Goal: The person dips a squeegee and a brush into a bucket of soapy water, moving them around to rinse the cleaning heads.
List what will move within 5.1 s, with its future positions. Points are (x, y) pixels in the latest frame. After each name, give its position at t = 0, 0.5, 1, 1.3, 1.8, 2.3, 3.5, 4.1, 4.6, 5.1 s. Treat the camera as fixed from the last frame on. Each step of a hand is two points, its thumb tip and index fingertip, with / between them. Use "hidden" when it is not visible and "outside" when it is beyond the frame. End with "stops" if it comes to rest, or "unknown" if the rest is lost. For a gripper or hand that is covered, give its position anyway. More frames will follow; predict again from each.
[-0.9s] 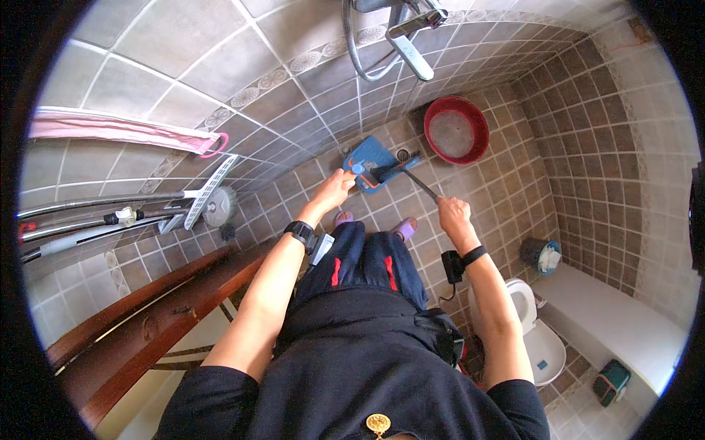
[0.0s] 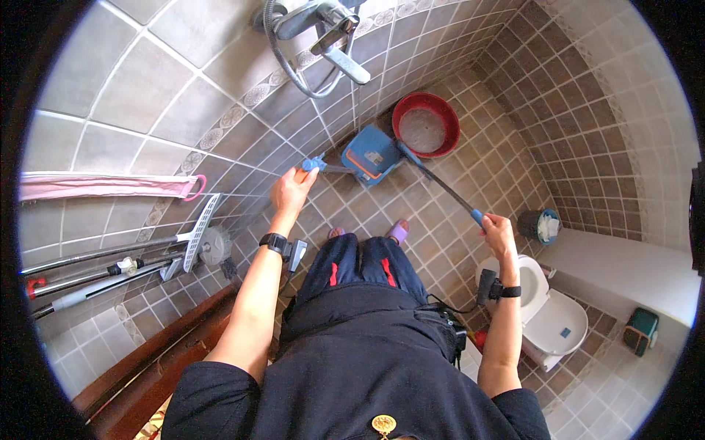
blue long-handled dustpan: (370, 155) (357, 157) (359, 169) (377, 150) (373, 154) (347, 168) (346, 173) (311, 196) (308, 198) (318, 203)
blue broom with metal handle: (435, 180) (432, 177) (418, 183) (433, 175) (433, 168) (412, 173) (398, 173) (378, 181) (370, 185) (377, 181)
left hand: (317, 171)/(300, 180) (303, 184)/(286, 187) (323, 157)/(305, 167) (342, 131)/(320, 139) (304, 127)/(295, 144) (258, 149)/(266, 161) (249, 194)/(256, 198) (288, 177)/(290, 191) (291, 198)/(291, 214) (297, 209)/(298, 224)
right hand: (483, 218)/(482, 218) (484, 215)/(484, 212) (478, 216)/(475, 215) (489, 221)/(488, 219) (490, 218)/(490, 213) (477, 210)/(478, 205) (454, 194)/(451, 201) (430, 201)/(429, 208) (401, 217)/(403, 205) (413, 217)/(415, 207)

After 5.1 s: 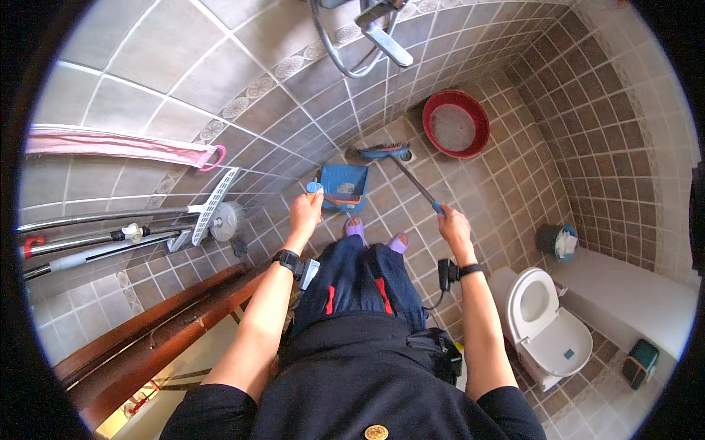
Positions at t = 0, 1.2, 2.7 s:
blue broom with metal handle: (408, 174) (415, 195) (399, 197)
left hand: (321, 191)/(320, 207) (322, 209)/(320, 221) (322, 207)/(321, 219)
right hand: (439, 216)/(443, 206) (445, 288)/(445, 289) (451, 297)/(457, 284)

